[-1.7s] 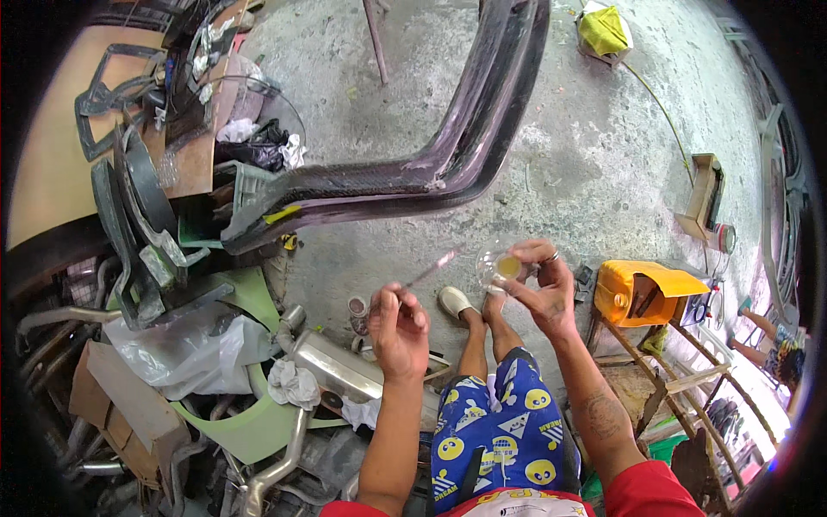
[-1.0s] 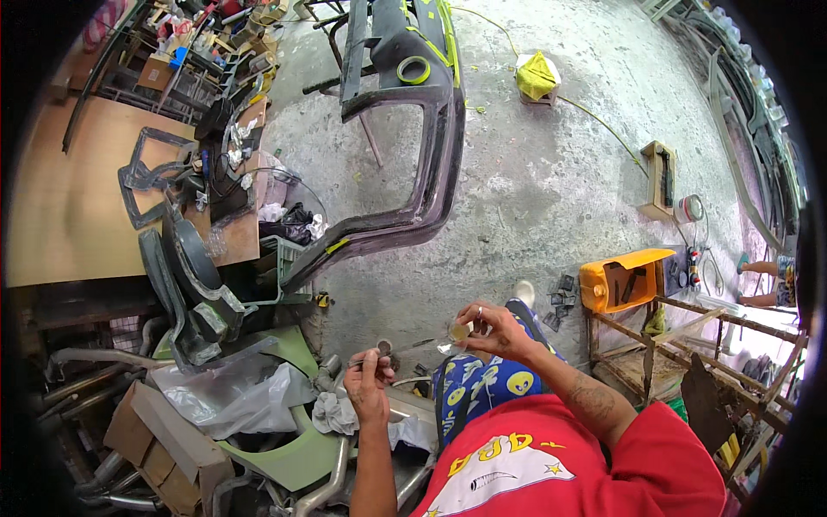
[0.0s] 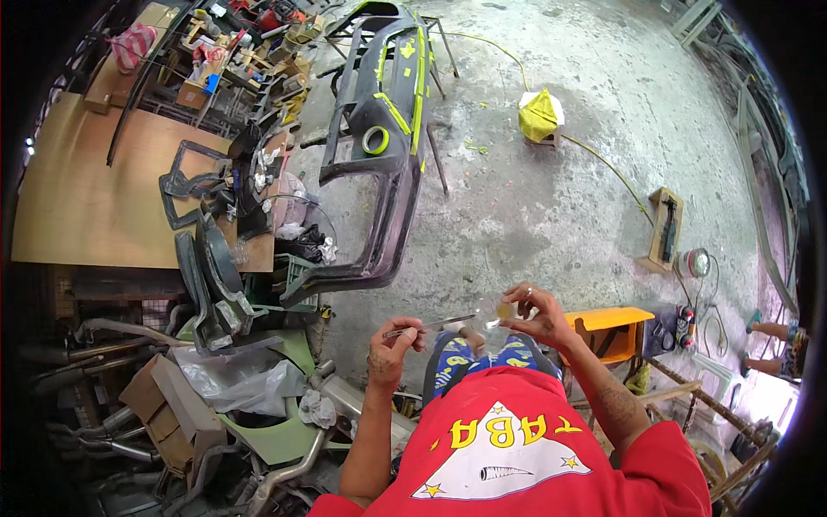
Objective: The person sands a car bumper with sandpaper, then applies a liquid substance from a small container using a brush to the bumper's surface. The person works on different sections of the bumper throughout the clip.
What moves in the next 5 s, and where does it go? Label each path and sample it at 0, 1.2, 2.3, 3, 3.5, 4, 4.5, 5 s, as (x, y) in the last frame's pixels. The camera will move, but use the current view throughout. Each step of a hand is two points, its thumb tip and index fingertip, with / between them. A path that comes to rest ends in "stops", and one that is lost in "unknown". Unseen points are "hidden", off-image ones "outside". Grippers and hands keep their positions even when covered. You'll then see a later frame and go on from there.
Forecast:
thin metal applicator stick: (433, 324) (386, 147) (408, 87) (444, 56) (440, 65) (407, 43) (386, 27) (384, 18)
small clear plastic cup: (500, 311) (493, 99) (461, 84) (470, 76) (466, 74) (439, 50) (421, 32) (408, 20)
left hand: (413, 332)/(418, 325) (375, 150)/(377, 151) (400, 88)/(400, 91) (443, 59)/(442, 58) (436, 67)/(437, 68) (402, 46)/(403, 47) (377, 30)/(380, 31) (380, 20)/(379, 21)
right hand: (504, 326)/(510, 304) (498, 106)/(499, 95) (472, 88)/(461, 80) (479, 80)/(468, 69) (475, 77)/(464, 68) (447, 55)/(437, 45) (427, 34)/(423, 28) (416, 19)/(408, 19)

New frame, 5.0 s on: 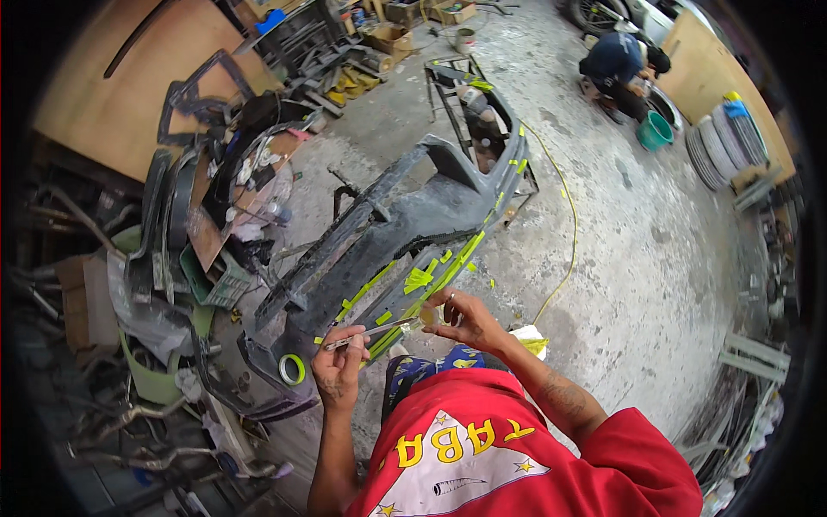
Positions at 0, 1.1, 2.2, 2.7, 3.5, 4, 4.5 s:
thin metal applicator stick: (371, 332) (383, 334) (388, 334) (391, 334) (288, 365) (257, 356) (271, 345)
small clear plastic cup: (424, 315) (439, 302) (433, 309) (439, 308) (347, 345) (316, 340) (308, 334)
left hand: (358, 340)/(360, 331) (379, 343)/(377, 333) (384, 343)/(382, 332) (388, 343)/(385, 335) (285, 370)/(284, 363) (256, 359)/(256, 351) (267, 349)/(272, 344)
right hand: (429, 334)/(430, 309) (447, 316)/(446, 292) (444, 322)/(440, 296) (446, 320)/(443, 297) (349, 358)/(350, 335) (319, 352)/(321, 330) (314, 348)/(315, 326)

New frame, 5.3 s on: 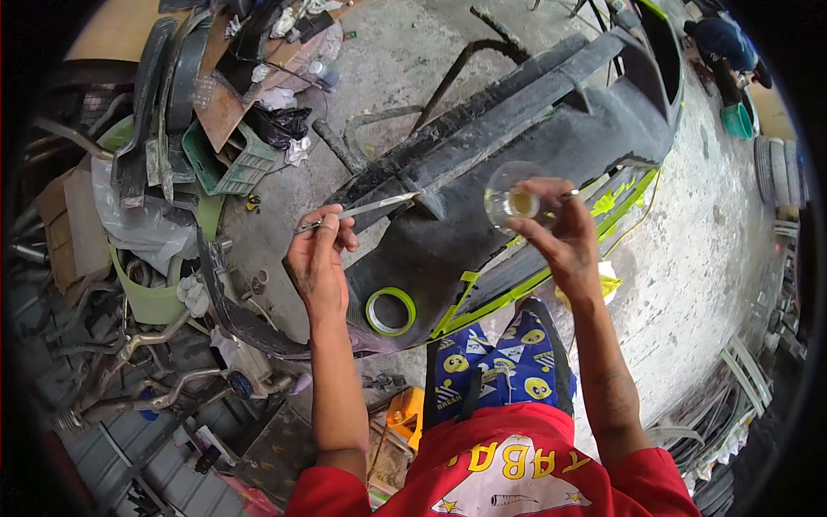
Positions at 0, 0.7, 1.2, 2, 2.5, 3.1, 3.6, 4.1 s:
thin metal applicator stick: (358, 209) (368, 201) (385, 209) (382, 209) (371, 202) (374, 201) (376, 194) (375, 192)
small clear plastic cup: (517, 200) (570, 231) (573, 236) (572, 239) stops
left hand: (327, 219)/(335, 209) (352, 203)/(356, 195) (378, 209)/(383, 197) (378, 209)/(387, 196) (367, 205)/(373, 192) (369, 202)/(377, 191) (363, 199)/(368, 189) (364, 196)/(369, 187)
right hand: (512, 223)/(526, 191) (558, 246)/(574, 215) (560, 252)/(576, 222) (559, 258)/(576, 226) stops

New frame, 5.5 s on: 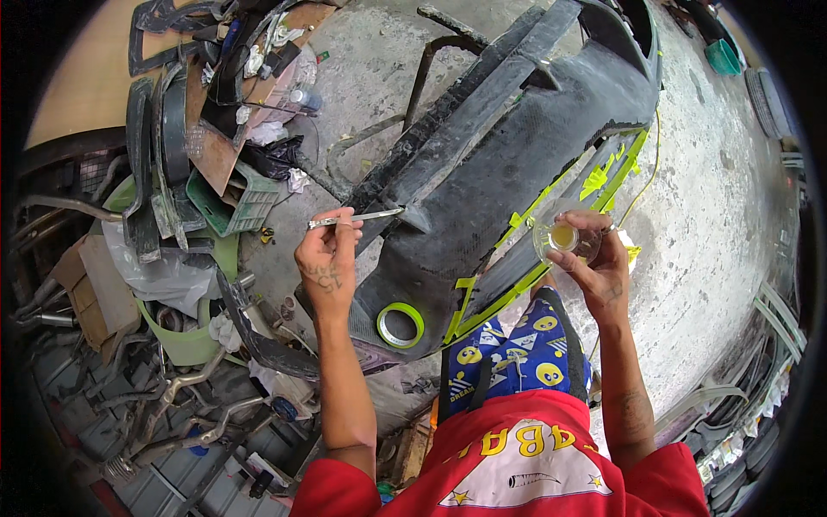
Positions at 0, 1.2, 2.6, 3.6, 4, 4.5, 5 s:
thin metal applicator stick: (355, 218) (357, 213) (347, 211) (344, 213) (349, 213) (347, 214) (411, 242)
small clear plastic cup: (563, 237) (566, 235) (573, 231) (564, 229) (561, 229) (552, 228) (463, 233)
left hand: (342, 216)/(347, 211) (347, 212)/(348, 208) (332, 207)/(336, 205) (323, 212)/(332, 208) (327, 211)/(336, 208) (326, 211)/(335, 208) (405, 244)/(410, 233)

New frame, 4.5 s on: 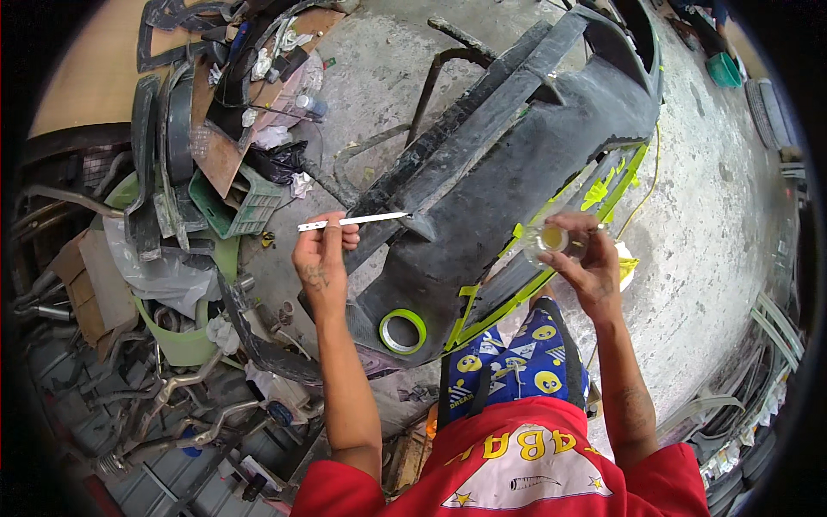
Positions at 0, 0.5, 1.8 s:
thin metal applicator stick: (353, 221) (418, 250) (356, 231)
small clear plastic cup: (552, 239) (466, 242) (491, 242)
left hand: (333, 218)/(341, 215) (412, 251)/(417, 241) (331, 235)/(341, 229)
right hand: (543, 258)/(557, 225) (474, 258)/(483, 226) (490, 263)/(498, 233)

